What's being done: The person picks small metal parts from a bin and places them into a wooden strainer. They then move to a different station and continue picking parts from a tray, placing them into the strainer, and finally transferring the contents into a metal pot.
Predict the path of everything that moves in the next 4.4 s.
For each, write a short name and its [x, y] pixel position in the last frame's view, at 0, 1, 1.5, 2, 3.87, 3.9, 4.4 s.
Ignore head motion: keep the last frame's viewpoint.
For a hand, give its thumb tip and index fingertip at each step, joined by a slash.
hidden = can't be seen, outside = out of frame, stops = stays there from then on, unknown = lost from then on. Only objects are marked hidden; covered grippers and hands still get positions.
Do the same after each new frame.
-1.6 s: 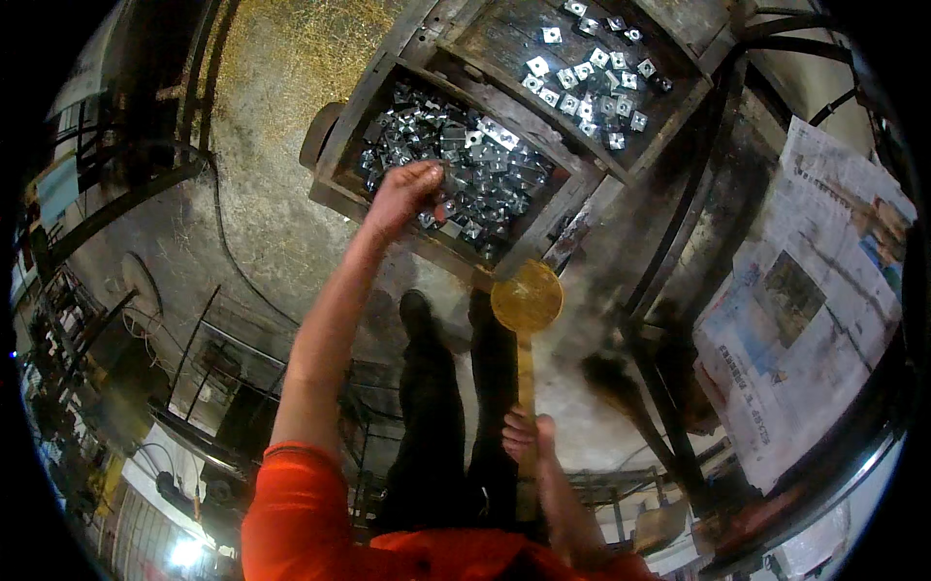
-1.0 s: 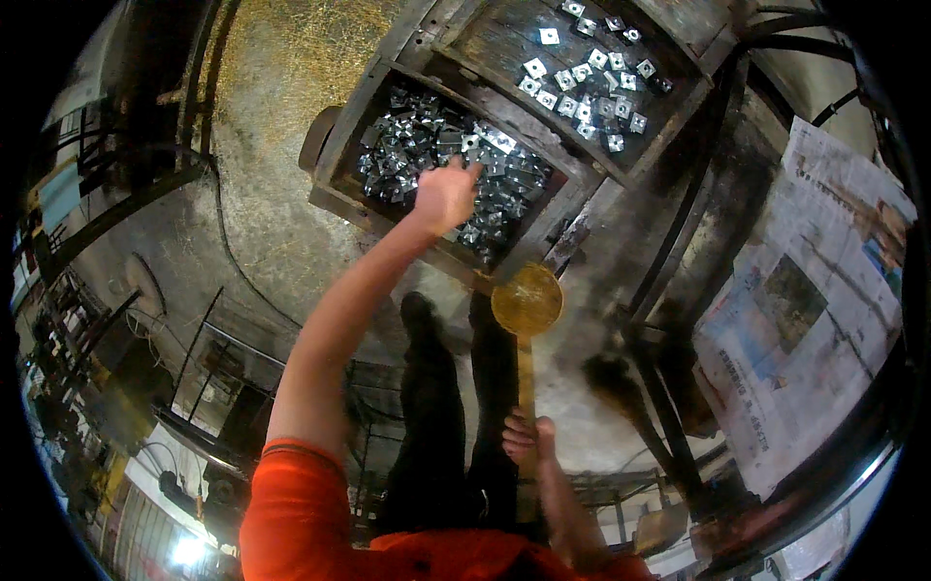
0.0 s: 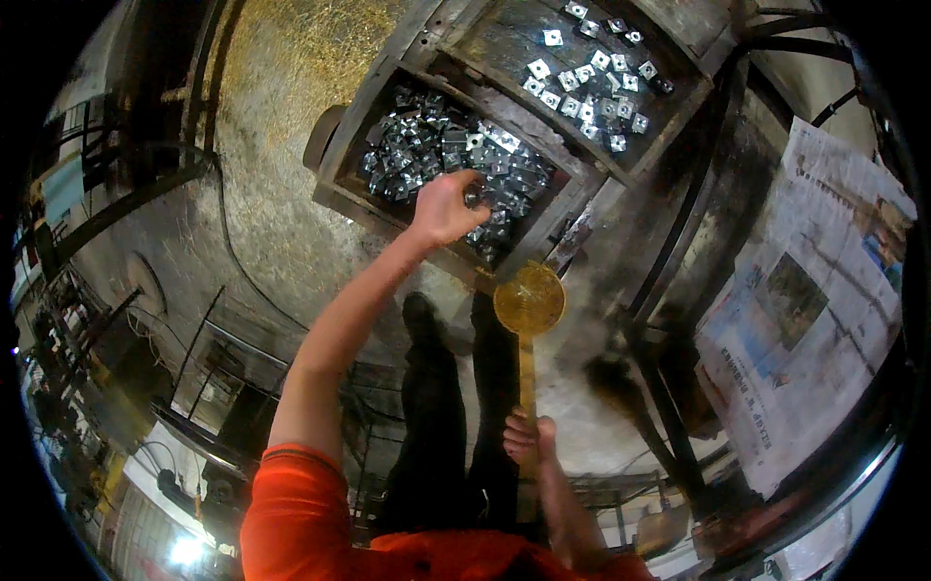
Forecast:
left hand: [484, 201]/[479, 182] [487, 186]/[498, 164] [510, 192]/[519, 171] [482, 197]/[489, 168] [524, 195]/[526, 191] [525, 197]/[528, 192] [527, 184]/[527, 176]

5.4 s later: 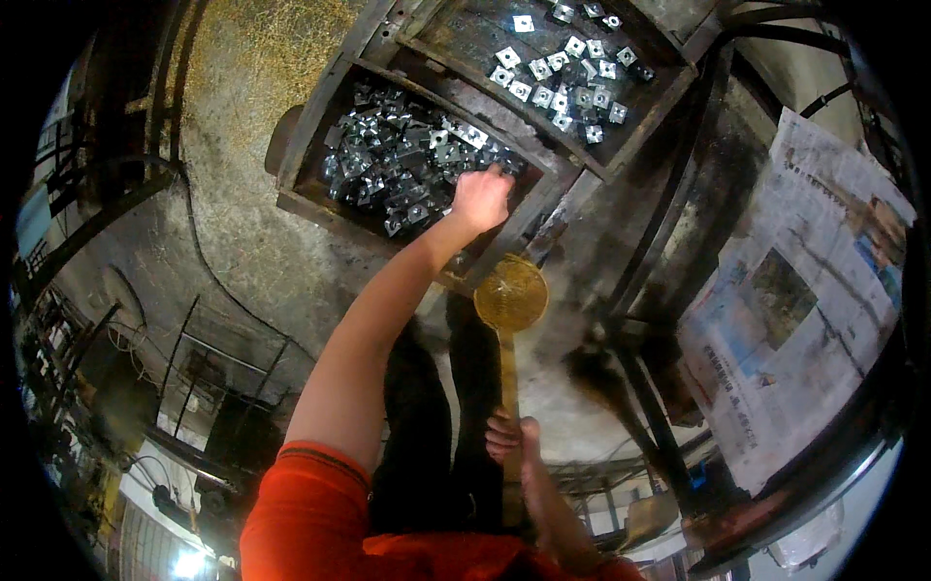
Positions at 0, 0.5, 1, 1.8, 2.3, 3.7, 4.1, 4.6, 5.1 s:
yellow long-handled ladle strainer: [509, 305] [506, 315] [561, 347] [572, 454] [554, 453] [262, 508] [297, 503] outside outside
small square metal part: hidden [455, 208] [461, 470] hidden hidden hidden hidden hidden hidden
left hand: [500, 199]/[503, 191] [442, 219]/[444, 201] [438, 489]/[451, 466] unknown
right hand: [527, 421]/[511, 418] [518, 408]/[498, 405] [560, 420]/[550, 420] [594, 468]/[583, 472] [590, 458]/[584, 459] [316, 500]/[322, 507] [320, 503]/[330, 511] outside [303, 575]/[305, 575]

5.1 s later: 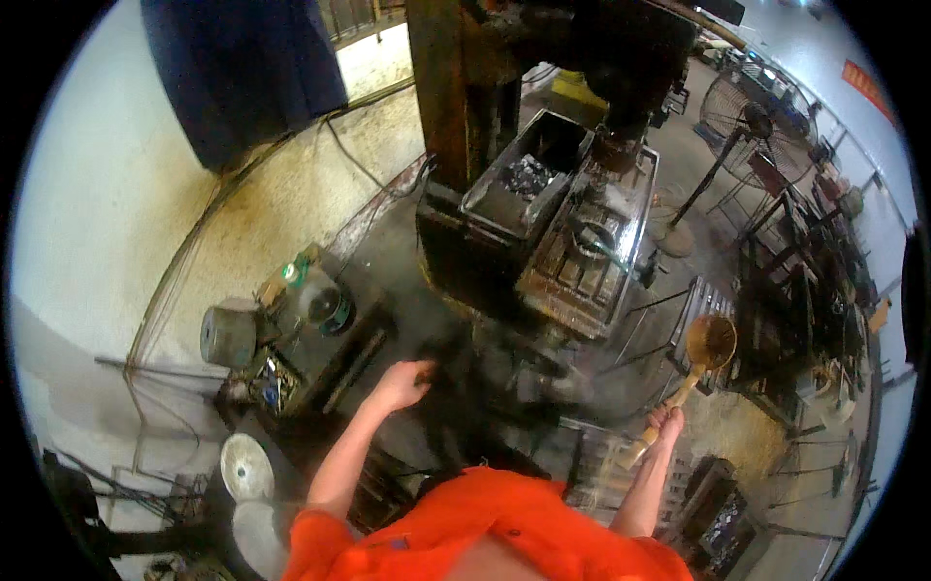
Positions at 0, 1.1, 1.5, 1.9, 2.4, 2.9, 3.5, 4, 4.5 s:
yellow long-handled ladle strainer: [708, 347] [604, 330] [580, 299] [569, 292] [570, 295] [579, 297] [553, 300] [565, 294] [563, 287]
handful of square metal parts: hidden hidden hidden hidden [555, 190] [551, 164] [588, 269] [579, 290] [577, 283]
left hand: [427, 383]/[432, 362] [535, 179]/[546, 175] [544, 188]/[560, 184] [550, 197]/[553, 190] [547, 195]/[550, 190] [556, 166]/[555, 166] [561, 272]/[581, 272] [545, 206]/[560, 201] [537, 207]/[558, 194]
right hand: [675, 405]/[669, 404] [553, 438]/[529, 423] [511, 359]/[499, 352] [482, 329]/[474, 322] [475, 335]/[471, 325] [499, 342]/[498, 335] [512, 354]/[498, 343] [488, 342]/[484, 327] [474, 321]/[476, 308]

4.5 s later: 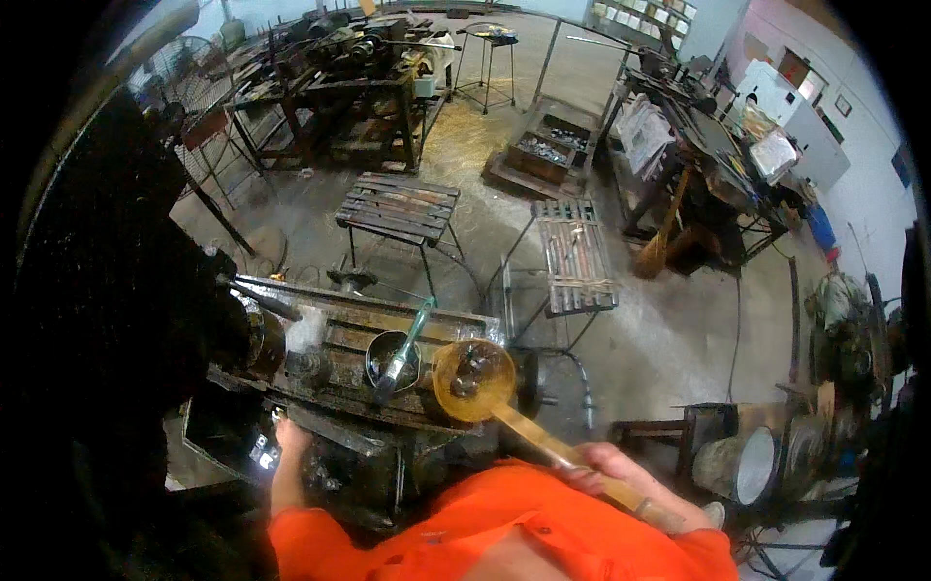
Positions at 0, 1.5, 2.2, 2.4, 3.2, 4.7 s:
left hand: [304, 436]/[280, 413] [314, 436]/[295, 415] [280, 433]/[262, 438] [306, 445]/[291, 440] [316, 400]/[306, 389] [301, 442]/[288, 415]
right hand: [586, 458]/[557, 466] [576, 464]/[549, 472] [588, 434]/[545, 442] [584, 421]/[546, 433] [591, 406]/[561, 423] [579, 449]/[542, 456]

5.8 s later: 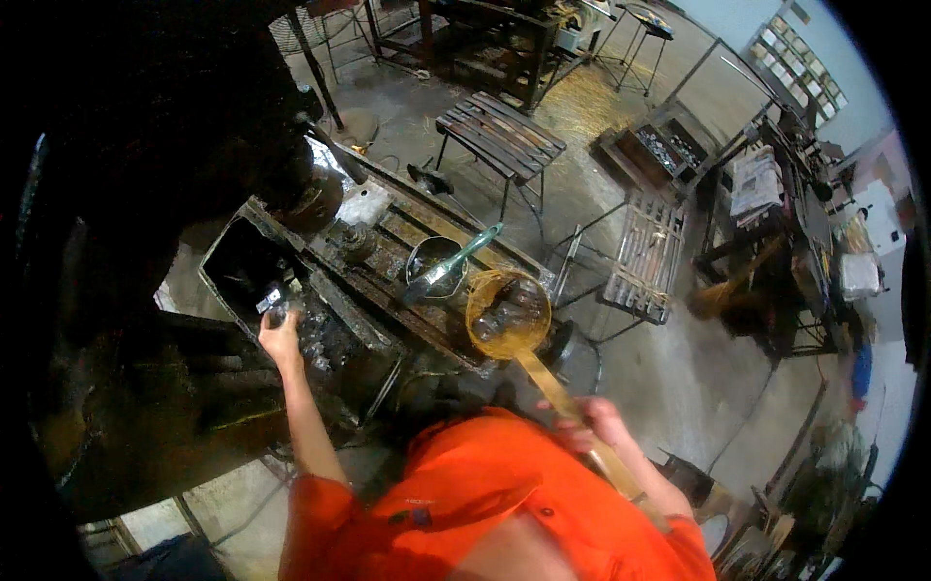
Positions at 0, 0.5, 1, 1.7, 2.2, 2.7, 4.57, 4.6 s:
yellow long-handled ladle strainer: [512, 325] [534, 334] [523, 319] [518, 319] stops
handful of square metal parts: [279, 312] [528, 305] hidden hidden hidden hidden hidden hidden
left hand: [297, 307]/[280, 304] [526, 349]/[538, 303] [463, 321]/[459, 296] [311, 332]/[299, 304] [310, 326]/[304, 300] [311, 326]/[312, 299] [321, 322]/[315, 300] [320, 321]/[314, 298]
right hand: [584, 411]/[546, 405] [593, 398]/[556, 398] [592, 386]/[565, 389] [605, 391]/[569, 396] [600, 394]/[568, 397] [593, 403]/[561, 405] stops

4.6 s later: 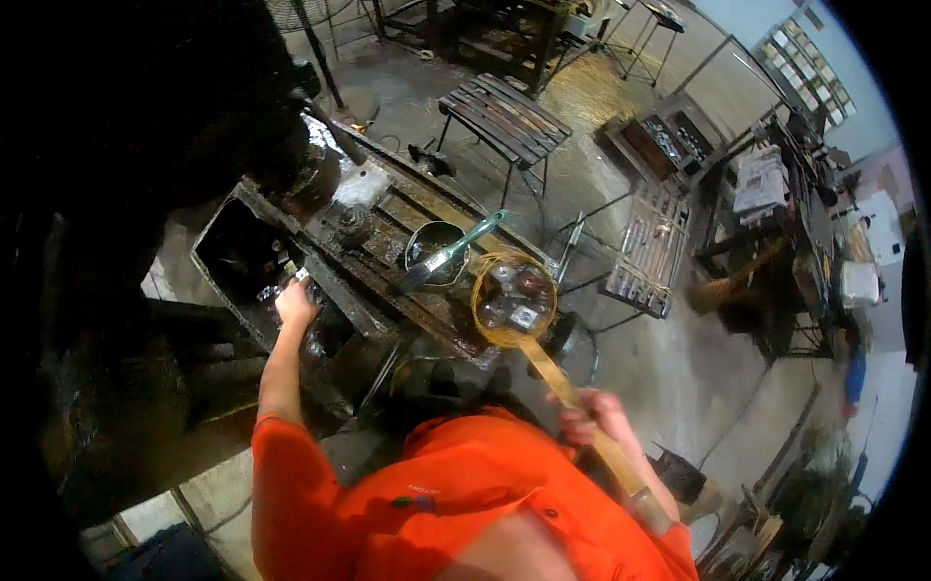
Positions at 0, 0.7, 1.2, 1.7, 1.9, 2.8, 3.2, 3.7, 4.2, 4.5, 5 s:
handful of square metal parts: [301, 283] [465, 316] hidden hidden hidden hidden hidden hidden hidden hidden hidden
left hand: [314, 306]/[308, 282] [472, 327]/[474, 287] [498, 324]/[523, 295] [301, 306]/[296, 286] [315, 313]/[312, 296] [324, 319]/[323, 303] [319, 321]/[320, 299] [320, 325]/[324, 300] [322, 317]/[324, 297] [318, 307]/[315, 294] [318, 308]/[309, 295]
right hand: [590, 404]/[554, 397] [591, 394]/[556, 388] [590, 387]/[554, 384] [602, 374]/[567, 381] [602, 376]/[570, 381] [602, 393]/[569, 393] [595, 400]/[561, 397] [596, 395]/[563, 394] [596, 395]/[565, 396] [595, 400]/[561, 396] [590, 406]/[556, 398]

